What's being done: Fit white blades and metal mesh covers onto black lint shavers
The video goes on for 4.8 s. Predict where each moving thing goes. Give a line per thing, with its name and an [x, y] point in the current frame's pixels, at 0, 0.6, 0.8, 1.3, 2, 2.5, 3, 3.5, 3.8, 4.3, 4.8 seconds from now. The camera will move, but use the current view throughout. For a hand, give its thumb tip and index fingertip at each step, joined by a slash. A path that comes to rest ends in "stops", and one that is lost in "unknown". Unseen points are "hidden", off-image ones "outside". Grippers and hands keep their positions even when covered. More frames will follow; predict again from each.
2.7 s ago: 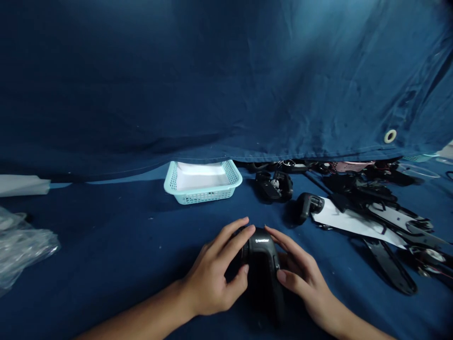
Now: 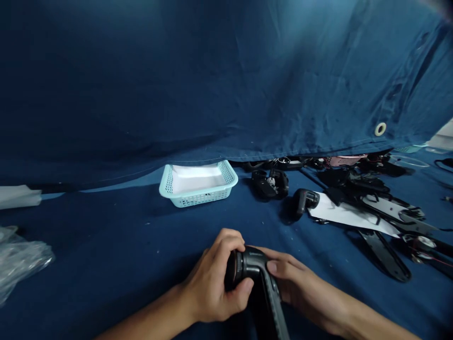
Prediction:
black lint shaver with metal mesh head: [263, 291] [254, 308] [255, 310] [254, 301] [252, 304] [260, 300] [261, 288] [261, 292] [270, 302] [276, 306] [267, 290]
left hand: [247, 283]/[247, 251] [242, 281]/[257, 268] [243, 283]/[257, 268] [239, 262]/[252, 255] [235, 244]/[245, 253] [242, 254]/[252, 253] [235, 261]/[243, 243] [244, 287]/[246, 249] [251, 318]/[257, 259] [259, 329]/[268, 272] [270, 324]/[246, 243]
right hand: [267, 261]/[248, 252] [258, 301]/[236, 263] [258, 305]/[235, 264] [259, 282]/[240, 254] [291, 241]/[289, 231] [281, 258]/[275, 249] [280, 273]/[257, 244] [287, 311]/[252, 253] [307, 327]/[263, 273] [312, 331]/[264, 273] [284, 288]/[259, 258]

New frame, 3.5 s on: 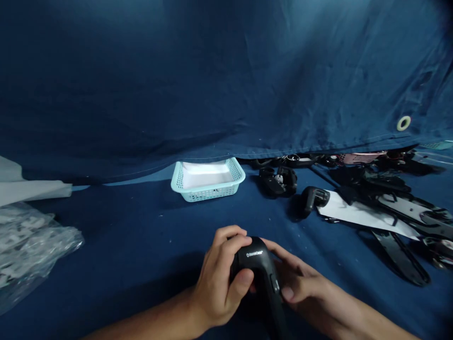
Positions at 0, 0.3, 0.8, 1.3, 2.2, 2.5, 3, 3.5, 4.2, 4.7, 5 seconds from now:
black lint shaver with metal mesh head: [263, 281] [271, 290] [277, 295] [268, 279] [278, 286] [278, 287] [279, 293] [284, 273] [276, 246] [276, 248] [281, 253]
left hand: [247, 275]/[250, 242] [253, 302]/[260, 250] [260, 312]/[269, 262] [270, 310]/[250, 236] [278, 335]/[250, 254] [275, 332]/[251, 255] [275, 336]/[257, 256] [266, 289]/[260, 247] [248, 249]/[253, 226] [246, 251]/[253, 227] [248, 260]/[254, 234]
right hand: [288, 301]/[256, 245] [307, 316]/[266, 264] [312, 320]/[267, 265] [285, 279]/[263, 251] [287, 258]/[283, 315] [285, 259]/[277, 320] [278, 252]/[268, 319] [283, 252]/[259, 243] [280, 252]/[268, 219] [286, 257]/[267, 223] [292, 264]/[268, 229]

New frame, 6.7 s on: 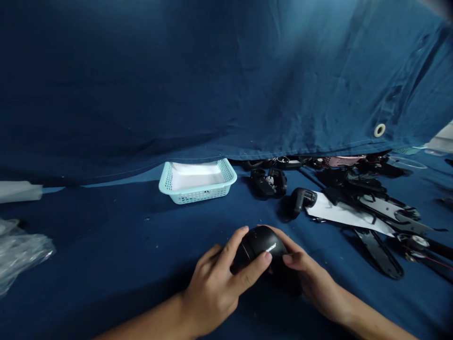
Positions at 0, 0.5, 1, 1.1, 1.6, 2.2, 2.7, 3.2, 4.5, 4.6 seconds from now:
black lint shaver with metal mesh head: [270, 256] [274, 269] [270, 263] [267, 264] [269, 261] [272, 273] [274, 274] [274, 276] [253, 254] [251, 254]
left hand: [232, 266]/[267, 260] [247, 270]/[251, 251] [241, 257]/[235, 222] [240, 257]/[233, 222] [240, 262]/[235, 227] [255, 283]/[238, 230] [257, 297]/[239, 240] [254, 307]/[243, 256] [260, 293]/[256, 246] [266, 312]/[255, 248]
right hand: [283, 255]/[262, 230] [286, 256]/[258, 241] [278, 244]/[255, 244] [277, 247]/[254, 242] [278, 252]/[257, 235] [275, 251]/[253, 258] [278, 253]/[254, 263] [280, 253]/[252, 256] [265, 263]/[267, 225] [263, 265]/[264, 228]

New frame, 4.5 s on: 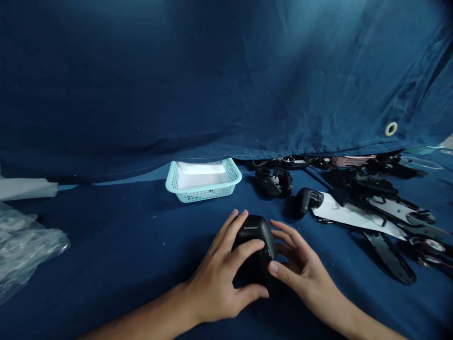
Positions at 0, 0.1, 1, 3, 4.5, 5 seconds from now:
black lint shaver with metal mesh head: [258, 252] [256, 252] [257, 254] [207, 266] [257, 328] [244, 327]
left hand: [265, 291]/[261, 244] [272, 310]/[260, 246] [273, 305]/[260, 251] [179, 231]/[169, 224] [237, 321]/[231, 276] [224, 318]/[218, 281]
right hand: [271, 261]/[272, 224] [269, 263]/[270, 227] [265, 261]/[266, 228] [190, 257]/[187, 249] [254, 278]/[231, 263] outside/[237, 264]

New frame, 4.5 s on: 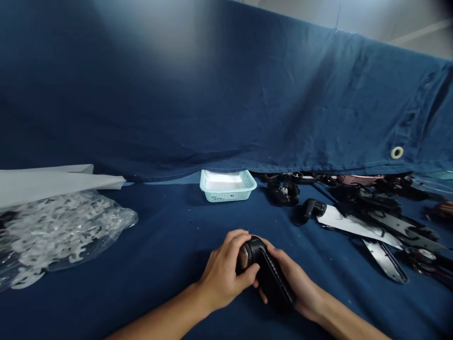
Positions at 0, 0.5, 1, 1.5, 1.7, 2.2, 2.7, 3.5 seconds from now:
black lint shaver with metal mesh head: [268, 273] [260, 265] [261, 269] [261, 274] [261, 273] [256, 259] [256, 253] [255, 253]
left hand: [255, 267]/[252, 237] [247, 264]/[245, 237] [248, 273]/[246, 243] [249, 284]/[250, 251] [250, 283]/[250, 251] [248, 266]/[249, 243] [252, 272]/[256, 254] [253, 269]/[256, 255]
right hand: [267, 245]/[249, 240] [269, 277]/[256, 234] [271, 282]/[258, 237] [275, 291]/[261, 246] [275, 288]/[260, 244] [260, 288]/[259, 236] [253, 287]/[260, 236] [254, 283]/[260, 235]

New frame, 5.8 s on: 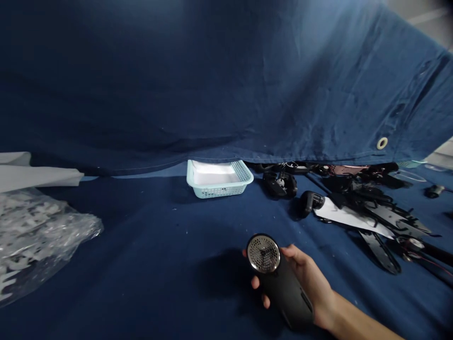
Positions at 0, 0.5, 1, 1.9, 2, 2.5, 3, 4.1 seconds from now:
black lint shaver with metal mesh head: [280, 281] [279, 279] [288, 301] [271, 294] [270, 297] [271, 300] [269, 298] [270, 304]
right hand: [275, 249]/[250, 256] [275, 247]/[253, 253] [278, 258]/[250, 271] [293, 329]/[267, 252] [292, 331]/[264, 253] [295, 332]/[266, 254] [296, 333]/[264, 255] outside/[264, 261]

